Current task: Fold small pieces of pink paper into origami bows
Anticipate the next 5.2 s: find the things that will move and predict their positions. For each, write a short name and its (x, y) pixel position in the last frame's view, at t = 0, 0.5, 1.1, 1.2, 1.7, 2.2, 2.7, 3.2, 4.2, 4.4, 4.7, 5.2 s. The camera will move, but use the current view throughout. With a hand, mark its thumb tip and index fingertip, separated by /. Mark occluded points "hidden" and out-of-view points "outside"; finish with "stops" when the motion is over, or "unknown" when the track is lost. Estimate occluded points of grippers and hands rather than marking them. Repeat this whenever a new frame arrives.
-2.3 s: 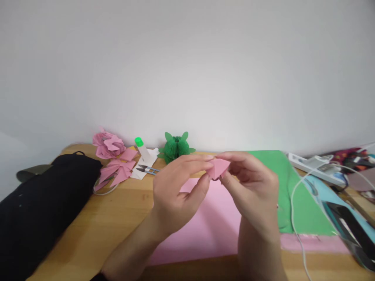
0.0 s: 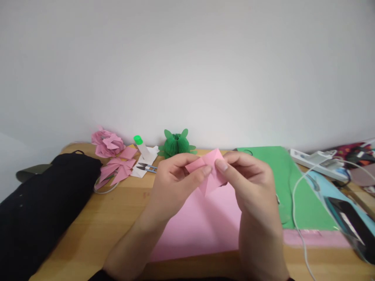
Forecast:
small folded pink paper: (210, 169) (207, 168) (207, 161) (207, 161) (205, 160) (209, 157) (204, 164) (205, 169) (205, 171) (204, 171) (209, 165) (201, 154)
left hand: (210, 166)/(208, 172) (205, 165)/(208, 166) (208, 164)/(206, 156) (208, 164)/(205, 157) (205, 162)/(199, 150) (206, 164)/(203, 155) (199, 162)/(203, 158) (202, 164)/(200, 171) (201, 166)/(196, 183) (201, 166)/(197, 184) (203, 165)/(198, 173) (197, 159)/(199, 168)
right hand: (215, 161)/(218, 168) (210, 171)/(207, 155) (211, 166)/(208, 152) (210, 166)/(208, 154) (212, 164)/(207, 160) (214, 162)/(212, 162) (207, 165)/(207, 167) (209, 170)/(210, 173) (204, 176)/(217, 189) (207, 173)/(213, 181) (215, 167)/(219, 172) (226, 158)/(226, 158)

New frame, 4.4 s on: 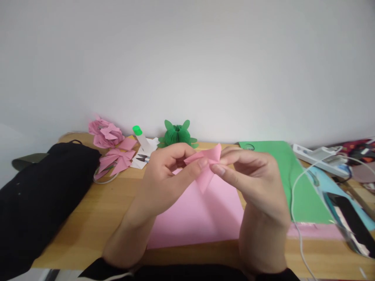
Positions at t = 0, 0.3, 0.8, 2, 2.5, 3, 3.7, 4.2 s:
small folded pink paper: (208, 164) (214, 158) (205, 145) (206, 150) (203, 150) (203, 151) (201, 154) (203, 156)
left hand: (205, 159)/(200, 177) (207, 157)/(202, 166) (200, 151)/(202, 161) (204, 153)/(200, 166) (205, 153)/(201, 168) (206, 154)/(214, 157) (208, 154)/(207, 154) (206, 155)/(205, 153)
right hand: (211, 166)/(217, 174) (220, 160)/(225, 166) (233, 151)/(234, 150) (218, 160)/(223, 146) (215, 159)/(215, 142) (210, 161)/(210, 147) (209, 162)/(201, 157) (213, 158)/(205, 163)

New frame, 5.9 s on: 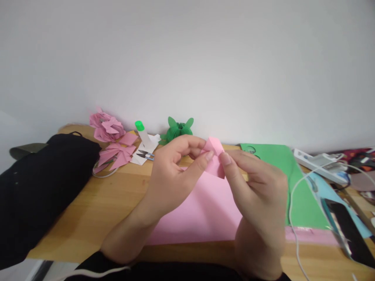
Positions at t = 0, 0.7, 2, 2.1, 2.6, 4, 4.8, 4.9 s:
left hand: (210, 153)/(211, 154) (204, 147)/(204, 157) (209, 154)/(206, 165) (210, 154)/(209, 165) (209, 155)/(209, 165) (209, 152)/(208, 162) (207, 149)/(210, 158) (208, 149)/(210, 159)
right hand: (223, 157)/(222, 179) (230, 157)/(220, 159) (217, 162)/(218, 167) (217, 163)/(218, 169) (217, 163)/(216, 169) (217, 160)/(218, 161) stops

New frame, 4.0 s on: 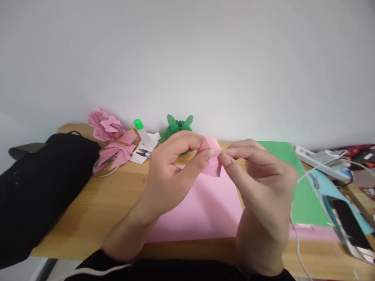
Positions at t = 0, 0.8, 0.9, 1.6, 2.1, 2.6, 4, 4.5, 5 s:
small folded pink paper: (212, 157) (212, 155) (212, 155) (213, 146) (213, 146) (211, 144) (209, 152) (211, 152) (214, 154)
left hand: (212, 151)/(211, 160) (210, 147)/(213, 156) (211, 147)/(213, 158) (216, 151)/(218, 154) (214, 152)/(218, 156) (220, 153)/(225, 151) (215, 149)/(218, 156) stops
right hand: (220, 158)/(221, 160) (222, 157)/(224, 161) (222, 158)/(223, 162) (225, 154)/(224, 161) (223, 159)/(222, 143) (222, 159)/(223, 145) (222, 154)/(219, 150) (222, 153)/(222, 154) (224, 152)/(224, 153)

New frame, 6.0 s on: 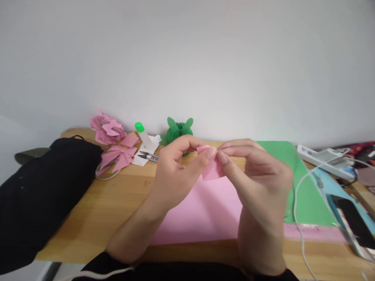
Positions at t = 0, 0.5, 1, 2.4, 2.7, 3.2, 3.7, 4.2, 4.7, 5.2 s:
small folded pink paper: (213, 163) (214, 167) (214, 167) (213, 160) (216, 158) (223, 171) (224, 159) stops
left hand: (212, 149)/(210, 153) (214, 149)/(217, 161) (215, 151)/(216, 161) (204, 143)/(205, 152) (209, 151)/(201, 143) (218, 158)/(227, 160) (218, 155)/(234, 148) (220, 156)/(231, 154) (221, 156)/(230, 158) (218, 153)/(223, 158)
right hand: (218, 156)/(219, 158) (218, 157)/(221, 158) (219, 158)/(221, 159) (226, 152)/(225, 161) (231, 152)/(234, 161) (229, 156)/(233, 163) (228, 156)/(226, 156) (226, 155)/(227, 161) stops

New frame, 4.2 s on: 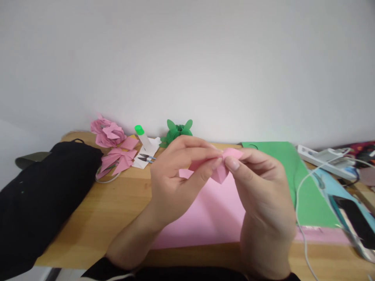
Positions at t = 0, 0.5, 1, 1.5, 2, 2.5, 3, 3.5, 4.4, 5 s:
small folded pink paper: (223, 165) (222, 165) (223, 165) (224, 165) (245, 152) (223, 161) (210, 162) (211, 163) (215, 170) (219, 173)
left hand: (219, 160)/(230, 158) (220, 160)/(229, 163) (217, 156)/(222, 162) (215, 156)/(221, 165) (192, 141)/(198, 148) (210, 146)/(213, 155) (209, 142)/(199, 157) (204, 147)/(198, 143) (204, 153)/(206, 148) (208, 155)/(207, 152)
right hand: (225, 159)/(226, 165) (222, 162)/(225, 164) (223, 160)/(226, 163) (221, 164)/(226, 163) (255, 148)/(257, 153) (237, 154)/(236, 161) (218, 165)/(221, 172) (218, 167)/(220, 172) (223, 169)/(223, 173) (222, 172)/(222, 173)

